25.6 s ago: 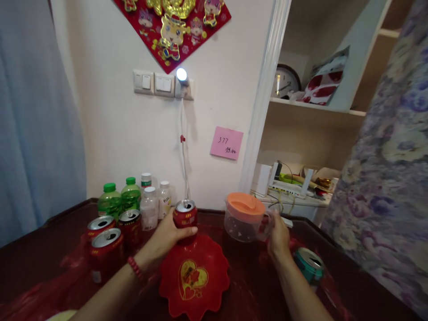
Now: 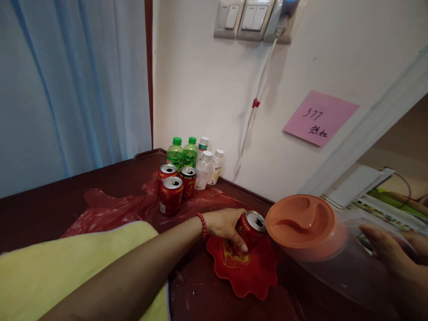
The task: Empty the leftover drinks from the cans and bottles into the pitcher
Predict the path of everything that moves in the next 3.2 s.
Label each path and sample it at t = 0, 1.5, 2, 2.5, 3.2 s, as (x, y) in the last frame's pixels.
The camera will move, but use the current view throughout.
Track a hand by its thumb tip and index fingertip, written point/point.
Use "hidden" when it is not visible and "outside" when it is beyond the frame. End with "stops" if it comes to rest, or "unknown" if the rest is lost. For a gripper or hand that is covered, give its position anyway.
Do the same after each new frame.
red drink can: (250, 229) (250, 229) (249, 229) (249, 228) (261, 229)
clear pitcher with orange lid: hidden hidden hidden (312, 224) (299, 213)
left hand: (248, 259)/(253, 233) (249, 258)/(256, 234) (248, 258)/(257, 229) (251, 255)/(256, 223) (267, 259)/(275, 223)

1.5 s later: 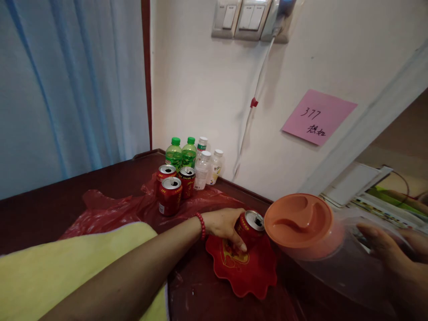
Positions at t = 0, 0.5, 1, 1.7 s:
red drink can: (249, 228) (248, 229) (248, 228) (260, 229)
clear pitcher with orange lid: hidden hidden (311, 223) (298, 212)
left hand: (248, 258)/(255, 233) (247, 258)/(256, 228) (250, 255)/(256, 223) (266, 259)/(274, 223)

